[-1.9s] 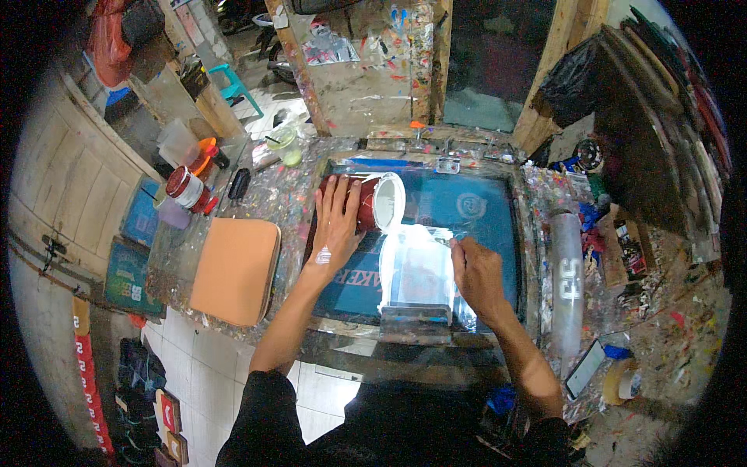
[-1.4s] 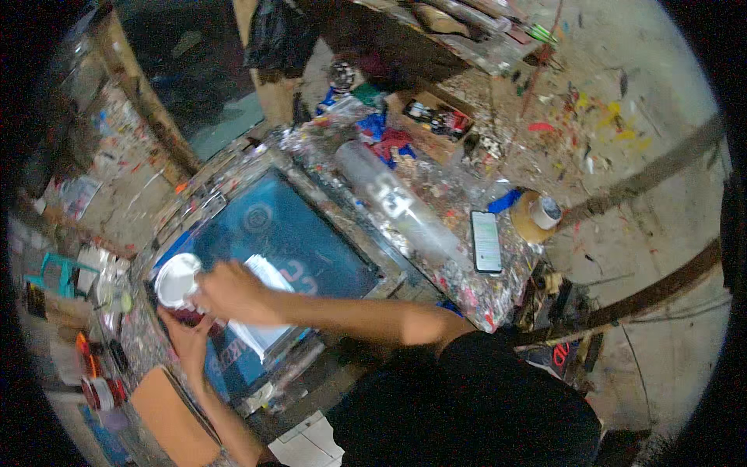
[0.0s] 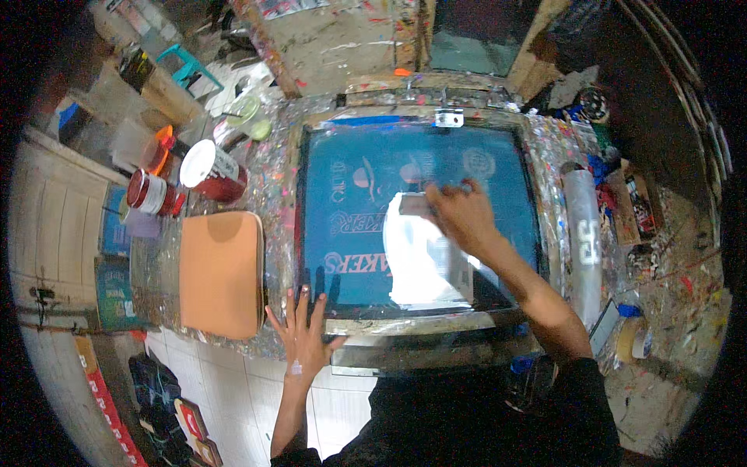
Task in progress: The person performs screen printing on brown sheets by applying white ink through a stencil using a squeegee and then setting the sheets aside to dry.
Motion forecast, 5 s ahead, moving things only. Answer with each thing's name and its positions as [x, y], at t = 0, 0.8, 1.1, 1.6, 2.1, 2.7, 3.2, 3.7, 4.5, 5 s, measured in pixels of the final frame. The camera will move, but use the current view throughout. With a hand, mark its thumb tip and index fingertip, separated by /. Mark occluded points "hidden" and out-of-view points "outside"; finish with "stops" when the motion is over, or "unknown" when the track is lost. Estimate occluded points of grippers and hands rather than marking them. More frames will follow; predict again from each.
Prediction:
squeegee: [425, 204] [451, 318] [464, 232] hidden hidden [461, 259] [432, 215] [433, 298] [463, 67] hidden
wood-framed blue printing screen: [417, 218] [418, 210] [425, 172] [391, 66] [413, 55] [418, 184] [415, 213] [417, 219] [390, 124] [390, 54]
brown sheet: hidden hidden [421, 319] [395, 257] [186, 281] stops
brown sheet: hidden hidden hidden hidden [410, 250] [410, 250] hidden hidden [408, 258] [369, 283]
left hand: [347, 335]/[320, 294] [339, 325]/[300, 313] [345, 265]/[303, 249] [323, 238]/[319, 222] [322, 310]/[301, 267] [370, 320]/[328, 282] [382, 324]/[375, 316] [380, 327]/[381, 327] [366, 241]/[342, 209] [335, 271]/[328, 251]
right hand: [429, 222]/[430, 203] [421, 324]/[457, 297] [437, 240]/[506, 201] outside outside [427, 252]/[472, 215] [429, 224]/[433, 207] [440, 300]/[438, 284] [467, 104]/[481, 66] outside

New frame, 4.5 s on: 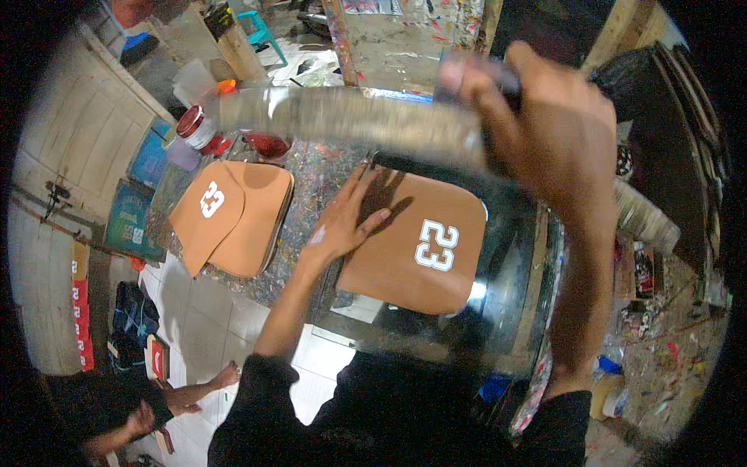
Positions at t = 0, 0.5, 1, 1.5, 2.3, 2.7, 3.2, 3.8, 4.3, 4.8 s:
squeegee: [479, 76] hidden hidden hidden [429, 267] [433, 269] [436, 237] [425, 293] [470, 27] [443, 176]
wood-framed blue printing screen: [426, 123] [434, 67] [477, 56] [471, 73] [429, 208] [429, 216] [430, 217] [439, 212] [450, 81] [448, 80]
brown sheet: [411, 242] [371, 258] [277, 197] [224, 211] [224, 211] hidden hidden hidden hidden hidden
brown sheet: hidden [429, 235] [429, 235] [429, 235] hidden hidden hidden hidden [405, 243] [210, 213]
left hand: [379, 215]/[367, 183] [344, 238]/[343, 221] [221, 212]/[226, 208] [377, 298]/[379, 259] [357, 290]/[355, 284] [360, 302]/[357, 302] [356, 302]/[356, 303] [344, 291]/[341, 291] [372, 214]/[369, 185] [154, 217]/[153, 212]
right hand: [476, 101]/[495, 79] outside outside outside [419, 275]/[430, 254] [431, 277]/[437, 263] [432, 245]/[440, 231] [404, 302]/[437, 291] [444, 42]/[509, 51] outside

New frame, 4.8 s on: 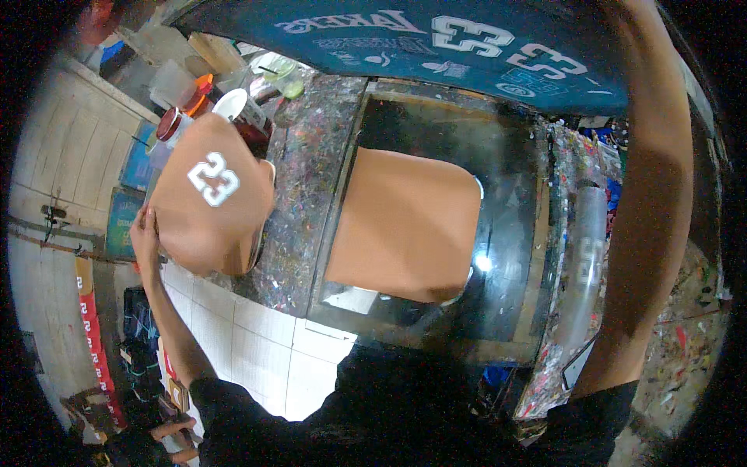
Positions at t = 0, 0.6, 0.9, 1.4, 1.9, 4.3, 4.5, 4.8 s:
squeegee: [441, 155] [419, 255] [444, 186] [441, 200] [423, 276] hidden hidden hidden
wood-framed blue printing screen: [444, 41] [437, 191] [431, 193] [434, 188] [438, 191] [443, 30] [451, 33] [465, 38]
left hand: [151, 207]/[151, 202] [338, 268]/[336, 259] [349, 276]/[355, 288] [351, 278]/[352, 281] [348, 276]/[349, 286] [346, 261]/[333, 226] [378, 280]/[376, 242] [379, 284]/[377, 245]
right hand: outside [409, 266]/[433, 245] [436, 198]/[450, 182] [439, 207]/[447, 187] [423, 286]/[433, 270] outside unknown

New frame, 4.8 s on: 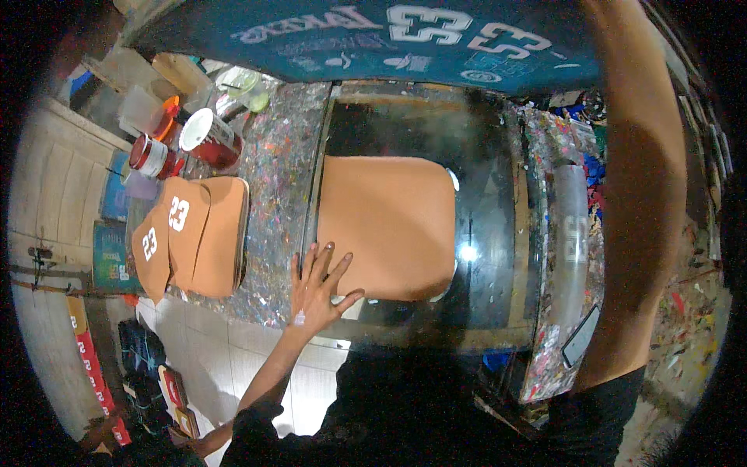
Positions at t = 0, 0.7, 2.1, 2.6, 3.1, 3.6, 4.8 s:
squeegee: hidden [392, 209] [410, 215] [403, 285] [403, 282] [411, 152] hidden
wood-framed blue printing screen: [403, 35] [392, 166] [398, 190] [399, 193] [405, 197] [380, 143] outside
brown sheet: [385, 228] [385, 228] [385, 228] [385, 228] [385, 228] [385, 228] [185, 229]
left hand: [360, 294]/[349, 256] [321, 279]/[291, 249] [350, 302]/[348, 297] [348, 303]/[353, 309] [342, 301]/[347, 305] [333, 239]/[299, 210] [155, 173]/[102, 172]
right hand: outside [361, 226]/[410, 196] [413, 221]/[409, 204] [403, 298]/[402, 273] [399, 292]/[407, 274] [388, 179]/[446, 130] outside

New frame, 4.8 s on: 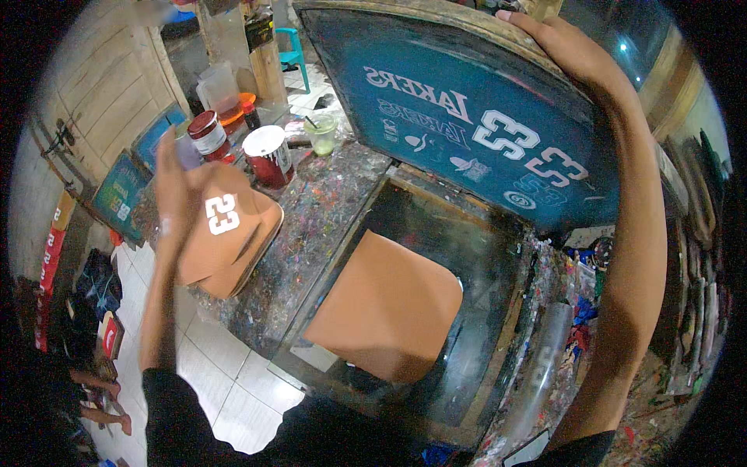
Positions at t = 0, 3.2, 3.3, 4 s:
wood-framed blue printing screen: [479, 117] [466, 163] [464, 168] [409, 284]
left hand: [213, 160]/[170, 124] [331, 351]/[340, 307] [330, 352]/[337, 304] [303, 344]/[296, 333]
right hand: [509, 16]/[505, 21] [483, 26]/[497, 38] [482, 44]/[503, 56] [409, 300]/[412, 293]

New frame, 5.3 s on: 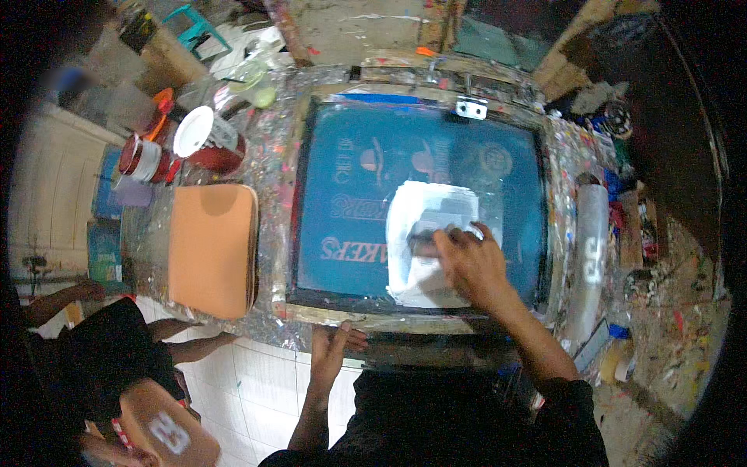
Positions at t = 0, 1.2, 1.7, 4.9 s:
squeegee: [437, 244] [504, 83] hidden hidden
wood-framed blue printing screen: [420, 204] [434, 153] [418, 25] hidden
brown sheet: hidden [407, 237] [237, 252] hidden
thin stack of brown sheets: [212, 249] [212, 249] hidden [402, 237]
left hand: [345, 321]/[345, 318] [352, 210]/[329, 178] [176, 273]/[178, 268] [328, 253]/[327, 224]
right hand: [447, 257]/[439, 235] [485, 135]/[557, 104] outside unknown

